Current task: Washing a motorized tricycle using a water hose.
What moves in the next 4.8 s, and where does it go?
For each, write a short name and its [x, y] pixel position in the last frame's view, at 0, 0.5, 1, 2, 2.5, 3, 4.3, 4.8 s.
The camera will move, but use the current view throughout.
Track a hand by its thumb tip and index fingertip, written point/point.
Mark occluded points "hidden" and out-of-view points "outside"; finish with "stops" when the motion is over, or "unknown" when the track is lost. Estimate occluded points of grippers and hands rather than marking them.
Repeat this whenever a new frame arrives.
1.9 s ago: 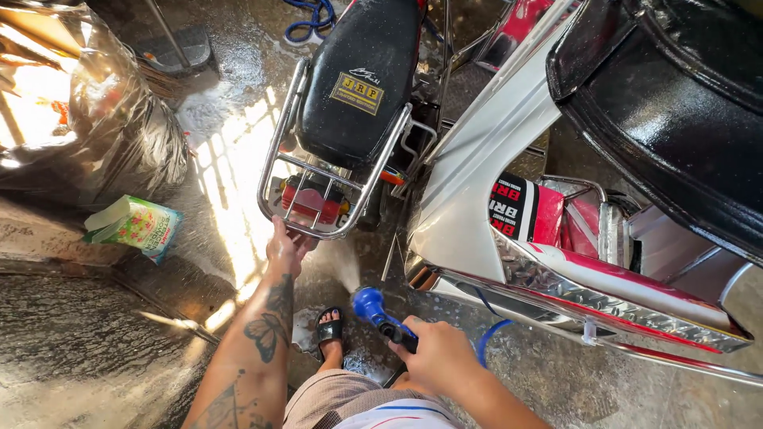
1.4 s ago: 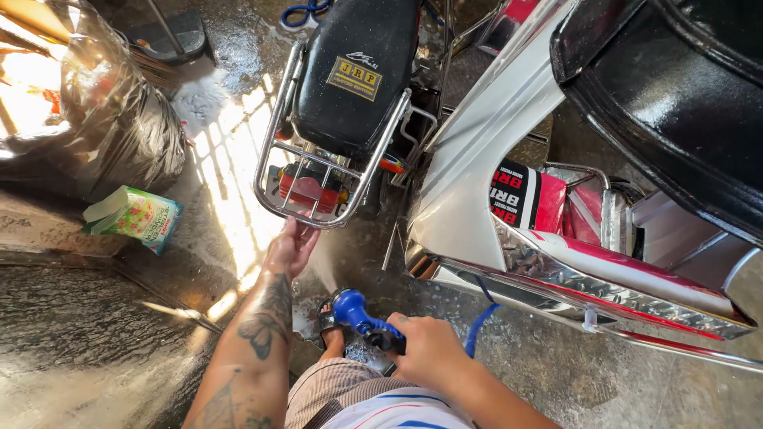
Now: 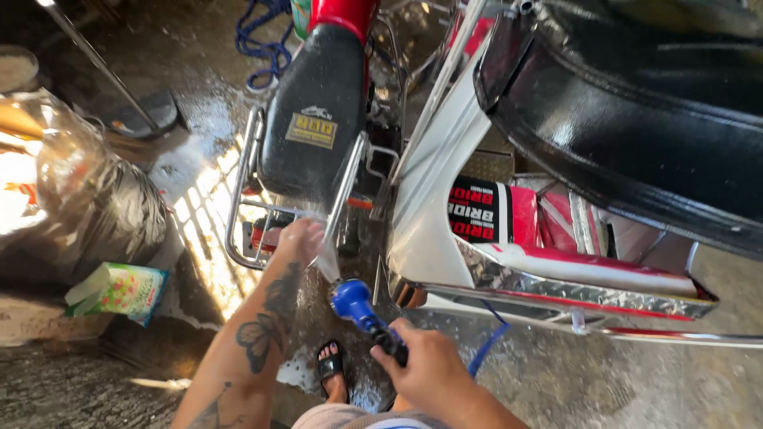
blue hose spray nozzle: [366, 318] [387, 232] [415, 241] hidden hidden [411, 109] hidden outside
left hand: [309, 220]/[313, 219] [287, 193]/[293, 195] [304, 180]/[305, 180] [415, 55]/[423, 65] outside outside outside outside
right hand: [372, 351]/[389, 337] [385, 265]/[405, 270] [412, 277]/[427, 278] unknown

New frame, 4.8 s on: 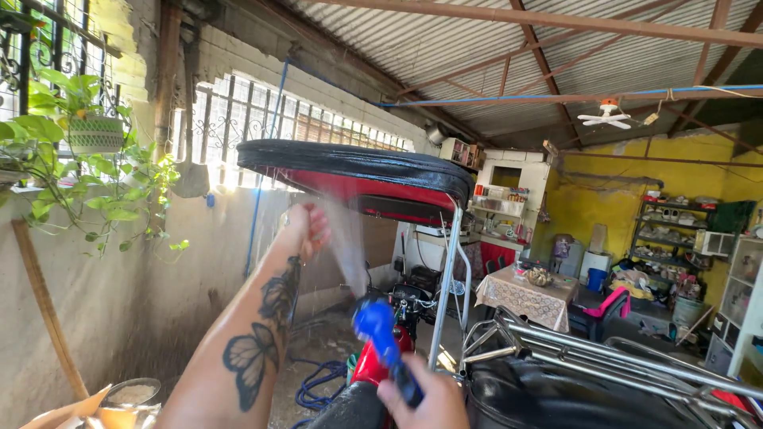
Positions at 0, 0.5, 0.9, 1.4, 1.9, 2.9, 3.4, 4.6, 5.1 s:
blue hose spray nozzle: [384, 340] [443, 287] [484, 283] [434, 317] [407, 331] outside outside outside outside
left hand: [308, 206]/[316, 203] [331, 193]/[336, 191] [348, 198]/[352, 196] [313, 236]/[324, 233] [307, 263]/[312, 262] [343, 309]/[347, 307] outside outside outside
right hand: [381, 391]/[392, 360] [435, 327]/[447, 323] [469, 325]/[477, 328] [428, 356]/[442, 345] [408, 366]/[425, 349] outside outside outside outside

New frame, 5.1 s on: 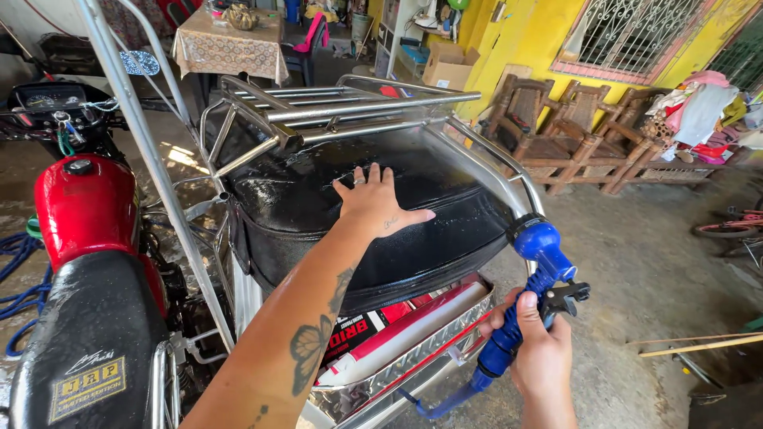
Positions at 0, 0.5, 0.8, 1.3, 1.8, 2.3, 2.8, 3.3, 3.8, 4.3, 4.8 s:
blue hose spray nozzle: [544, 276] [509, 297] [508, 308] [405, 381] outside outside outside outside outside outside outside
left hand: [430, 219]/[381, 168] [403, 188]/[400, 176] [404, 207]/[401, 187] [272, 274]/[252, 259] [265, 383]/[272, 383] [265, 387]/[273, 385] [225, 380]/[236, 376] outside outside outside outside
right hand: [528, 294]/[509, 299] [498, 323]/[491, 342] [490, 339]/[492, 369] [403, 425]/[420, 426] outside outside outside outside outside outside outside

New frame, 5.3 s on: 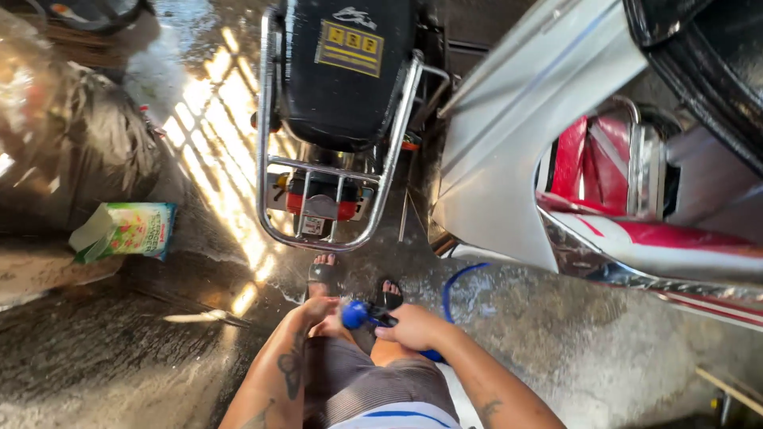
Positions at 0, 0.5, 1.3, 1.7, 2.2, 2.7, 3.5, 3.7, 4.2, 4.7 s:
blue hose spray nozzle: [366, 316] [477, 299] [446, 237] [442, 229] [447, 208] [455, 187] [469, 134] [469, 141] [465, 213] [444, 262]
left hand: [346, 302]/[351, 298] [338, 285]/[335, 285] [406, 266]/[399, 265] [393, 204]/[394, 190] [384, 228]/[391, 215] [384, 232]/[391, 217] [383, 231]/[390, 215] [383, 231]/[391, 215] [382, 226]/[389, 209] [379, 227]/[388, 211]
right hand: [378, 333]/[389, 336] [473, 324]/[483, 330] [444, 263]/[465, 256] [446, 252]/[464, 249] [449, 234]/[469, 235] [458, 214]/[476, 212] [470, 163]/[489, 161] [470, 167]/[488, 165] [463, 240]/[482, 245] [450, 289]/[464, 287]

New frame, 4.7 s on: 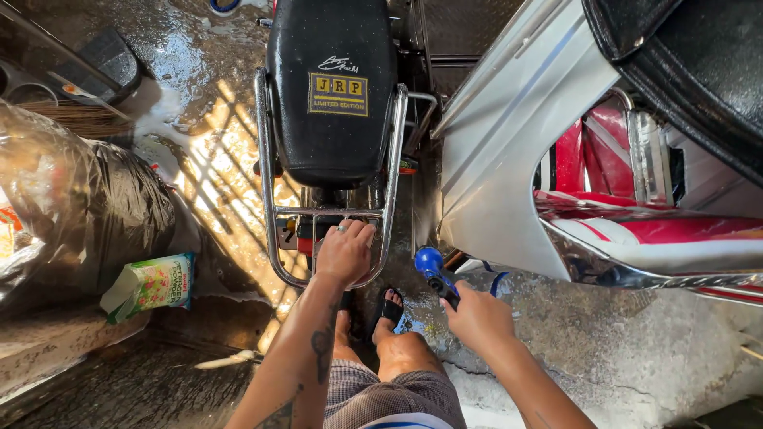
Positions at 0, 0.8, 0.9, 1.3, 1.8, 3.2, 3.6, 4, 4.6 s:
blue hose spray nozzle: [436, 274] [428, 280] [427, 286] [454, 314] [566, 398] [703, 423] [737, 402] [750, 383] [741, 356]
left hand: [365, 247]/[372, 230] [364, 246]/[371, 231] [363, 246]/[371, 231] [381, 252]/[398, 229] [463, 339]/[485, 336] [573, 350]/[569, 342] [592, 352]/[583, 347] [599, 290]/[595, 289] [633, 314]/[627, 314]
right hand: [445, 301]/[460, 297] [436, 307]/[453, 300] [435, 313]/[450, 308] [457, 340]/[471, 337] [557, 417]/[557, 421] [689, 427]/outside [750, 423]/[746, 407] outside/[762, 383] [762, 363]/[748, 349]

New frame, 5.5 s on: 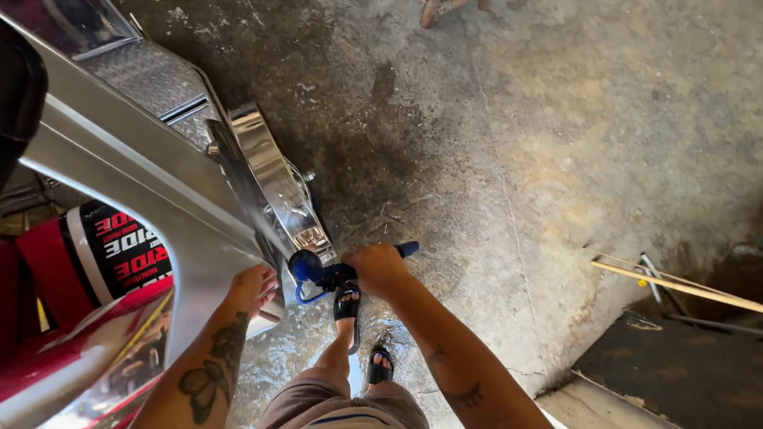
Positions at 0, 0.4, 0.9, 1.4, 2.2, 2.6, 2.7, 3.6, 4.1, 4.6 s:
blue hose spray nozzle: [329, 274] [309, 238] [307, 213] [360, 281] [357, 423] outside outside outside outside [433, 405]
left hand: [264, 267]/[269, 270] [260, 252]/[265, 253] [263, 251]/[268, 252] [269, 259]/[273, 260] [263, 367]/[269, 366] [217, 422]/[223, 414] outside outside outside [289, 373]/[295, 369]
right hand: [357, 276]/[348, 268] [340, 241]/[327, 235] [338, 227]/[329, 220] [376, 292]/[378, 286] outside/[370, 411] outside outside outside outside [466, 419]/[462, 404]

